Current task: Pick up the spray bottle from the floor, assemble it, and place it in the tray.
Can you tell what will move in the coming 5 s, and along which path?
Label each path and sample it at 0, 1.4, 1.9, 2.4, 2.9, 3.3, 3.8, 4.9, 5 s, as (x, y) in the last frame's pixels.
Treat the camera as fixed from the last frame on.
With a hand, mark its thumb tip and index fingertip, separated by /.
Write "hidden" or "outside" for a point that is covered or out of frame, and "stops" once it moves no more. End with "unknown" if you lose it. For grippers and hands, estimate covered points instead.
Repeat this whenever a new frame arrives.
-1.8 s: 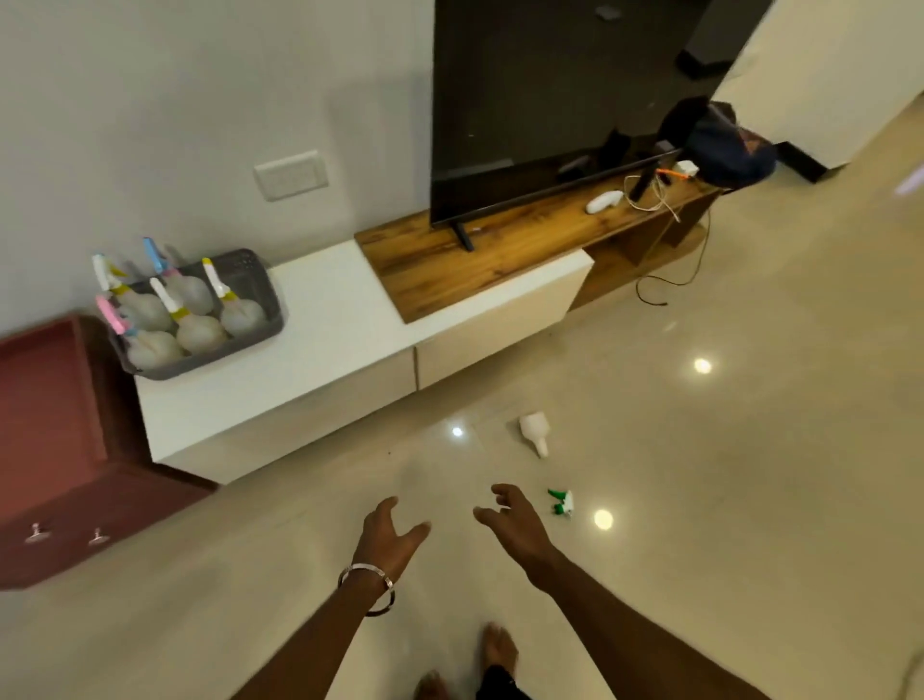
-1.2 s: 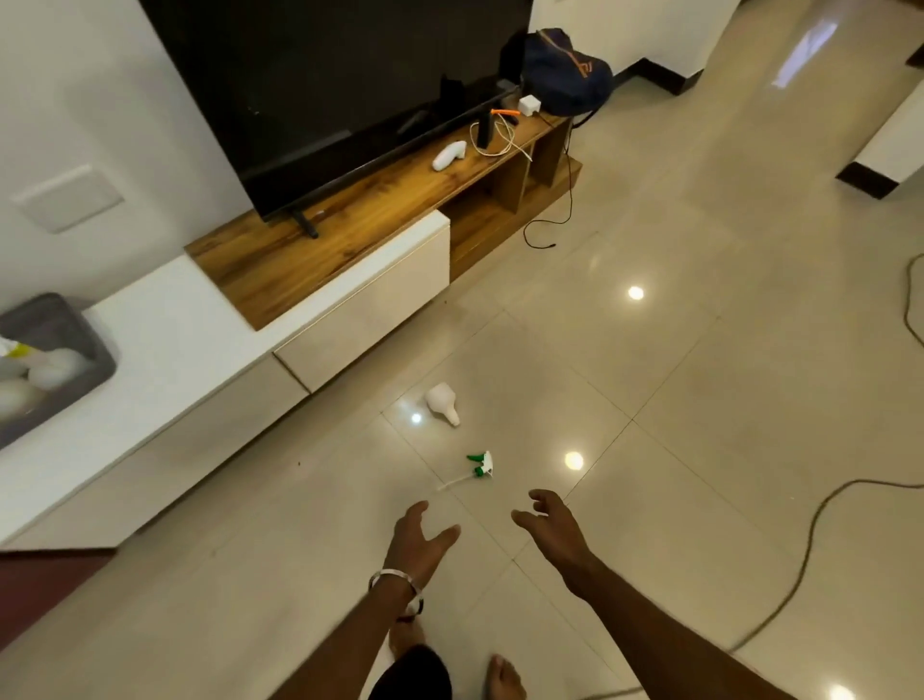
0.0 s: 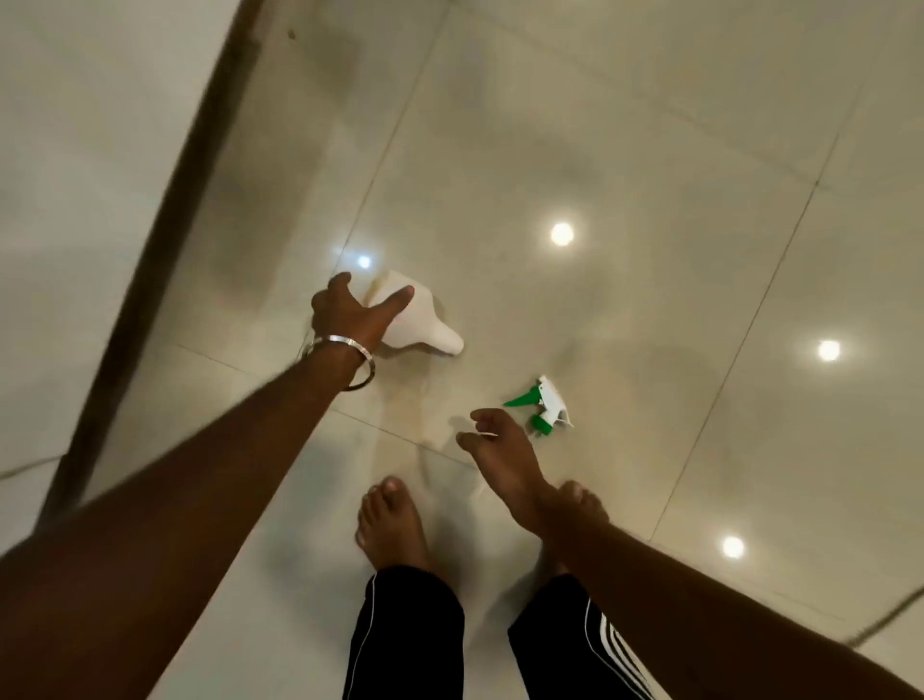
white plastic bottle body: (407, 313) (404, 412) (413, 410) (453, 410) (458, 415) (481, 417) (488, 408) (508, 371) (512, 358)
green and white spray head: (546, 404) (592, 364) (677, 310) (551, 351) (555, 347) (580, 327) (579, 306) (611, 274) (617, 259)
left hand: (411, 291)/(349, 274) (369, 405)/(404, 404) (383, 401)/(412, 398) (424, 402)/(450, 400) (432, 407)/(454, 399) (518, 466)/(432, 408) (468, 422)/(465, 405) (492, 398)/(477, 373) (508, 404)/(463, 350)
right hand: (458, 434)/(468, 415) (572, 381)/(574, 386) (640, 327)/(637, 320) (536, 369)/(543, 359) (536, 371)/(533, 357) (551, 350)/(544, 351) (555, 336)/(546, 337) (580, 306)/(572, 304) (585, 290)/(575, 291)

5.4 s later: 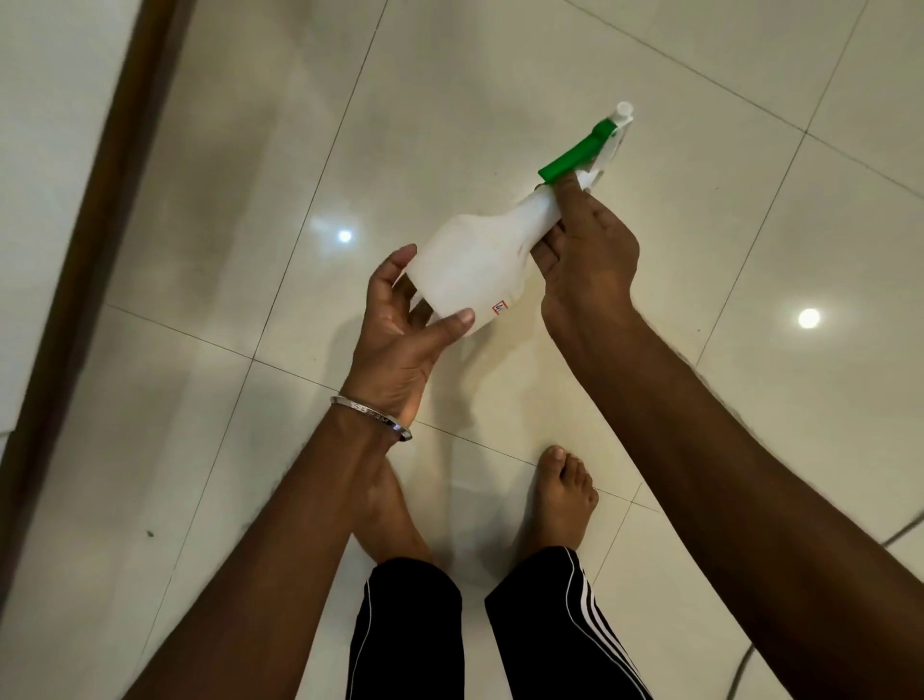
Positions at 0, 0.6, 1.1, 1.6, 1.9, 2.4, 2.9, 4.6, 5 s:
white plastic bottle body: (474, 266) (446, 272) (423, 257) (295, 193) (14, 130) hidden hidden hidden hidden
green and white spray head: (592, 149) (558, 115) outside hidden hidden hidden hidden hidden hidden
left hand: (463, 311)/(424, 254) (361, 262)/(430, 279) (405, 300)/(391, 237) outside/(252, 154) outside unknown
right hand: (553, 188)/(546, 191) (522, 163)/(520, 167) (517, 58)/(506, 67) outside/(301, 65) unknown

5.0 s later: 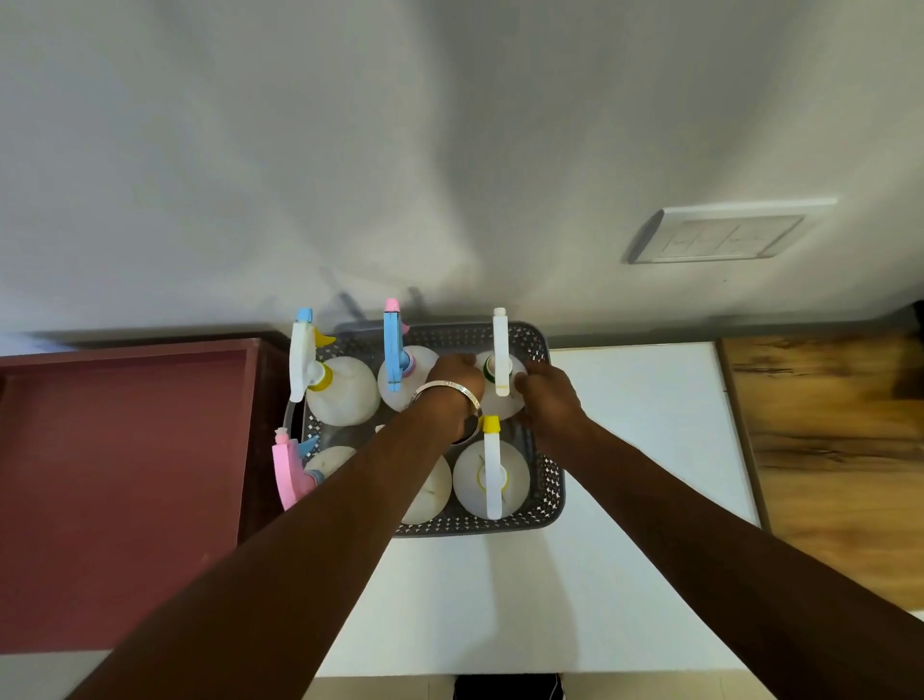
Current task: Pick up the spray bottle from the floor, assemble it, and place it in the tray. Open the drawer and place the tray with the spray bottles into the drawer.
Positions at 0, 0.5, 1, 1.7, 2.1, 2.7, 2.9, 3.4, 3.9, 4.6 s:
white drawer: (433, 479) (433, 479) (433, 479) (433, 479) (433, 479) (433, 479) (504, 494) (502, 499) (504, 520) (513, 550)
left hand: (468, 371)/(472, 356) (445, 346)/(439, 352) (428, 478)/(427, 460) outside outside (415, 618)/(463, 603) (412, 610)/(464, 593) (415, 611)/(465, 590) (414, 658)/(469, 629) outside
right hand: (519, 385)/(508, 374) (528, 368)/(524, 375) (568, 516)/(591, 546) outside outside (600, 609)/(562, 595) (603, 600)/(557, 579) (608, 601)/(554, 578) (613, 647)/(557, 620) outside

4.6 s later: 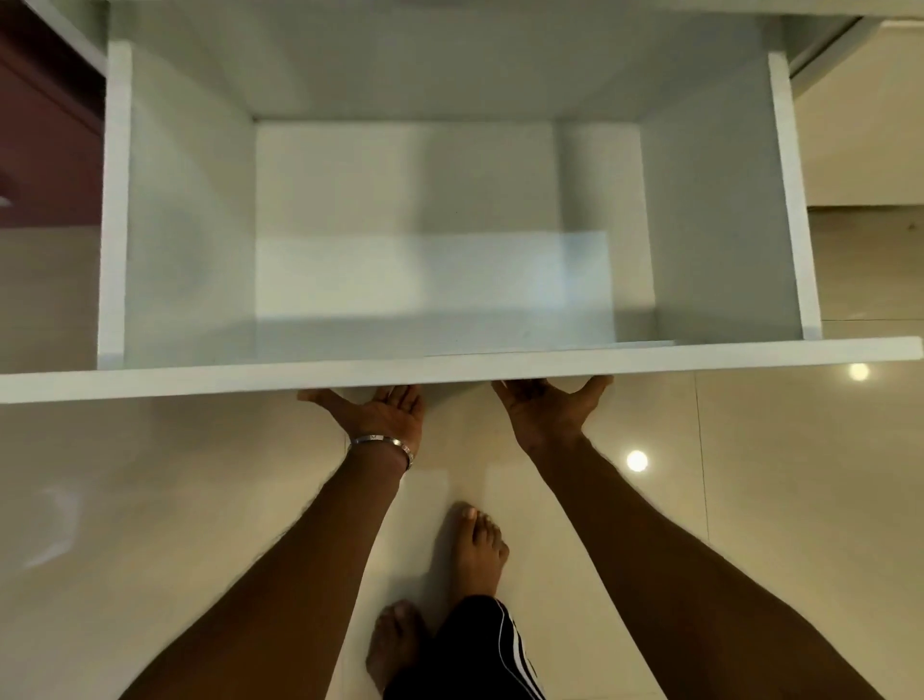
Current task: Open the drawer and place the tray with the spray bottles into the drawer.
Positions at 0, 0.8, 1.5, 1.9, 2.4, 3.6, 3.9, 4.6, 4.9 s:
white drawer: (459, 274) (459, 342) (475, 321) (468, 284) stops
left hand: (312, 381)/(402, 367) (409, 605)/(429, 641) (289, 495)/(362, 468) (121, 610)/(323, 574) unknown
right hand: (603, 360)/(524, 346) (525, 526)/(536, 502) (631, 457)/(564, 446) (719, 565)/(605, 550) unknown

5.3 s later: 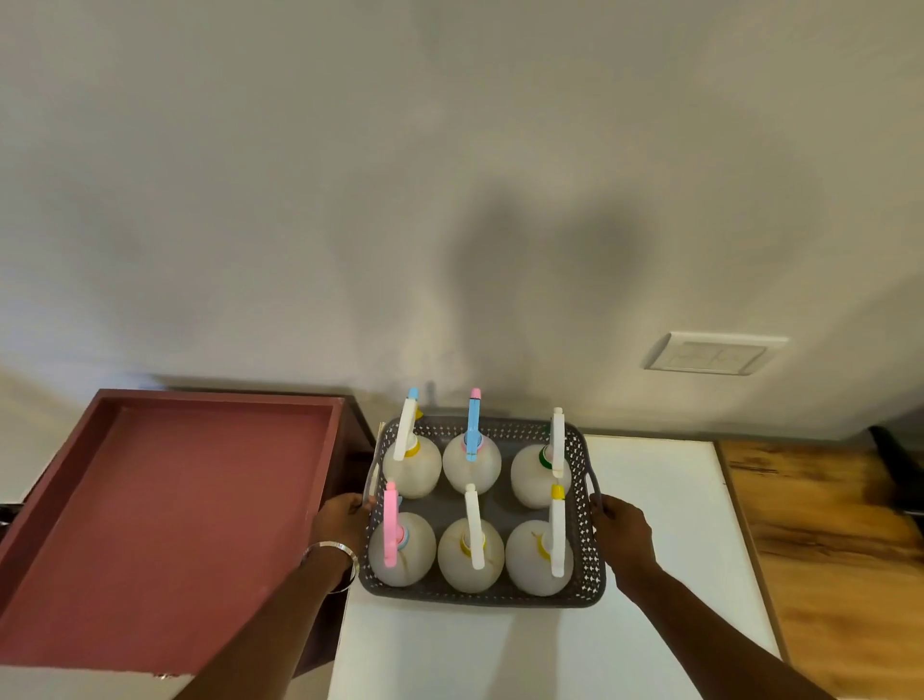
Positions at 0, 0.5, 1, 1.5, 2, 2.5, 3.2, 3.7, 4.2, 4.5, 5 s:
white plastic bottle body: (540, 475) (572, 574) outside outside outside outside outside outside outside outside outside
green and white spray head: (557, 442) (602, 553) outside outside outside outside outside outside outside outside outside
gray basket tray of spray bottles: (482, 512) (502, 624) outside outside outside outside outside outside outside outside outside
left hand: (371, 504)/(377, 516) (364, 623)/(376, 625) outside outside outside outside outside outside outside outside outside
right hand: (593, 509)/(585, 530) (644, 629)/(622, 642) outside outside outside outside outside outside outside outside outside

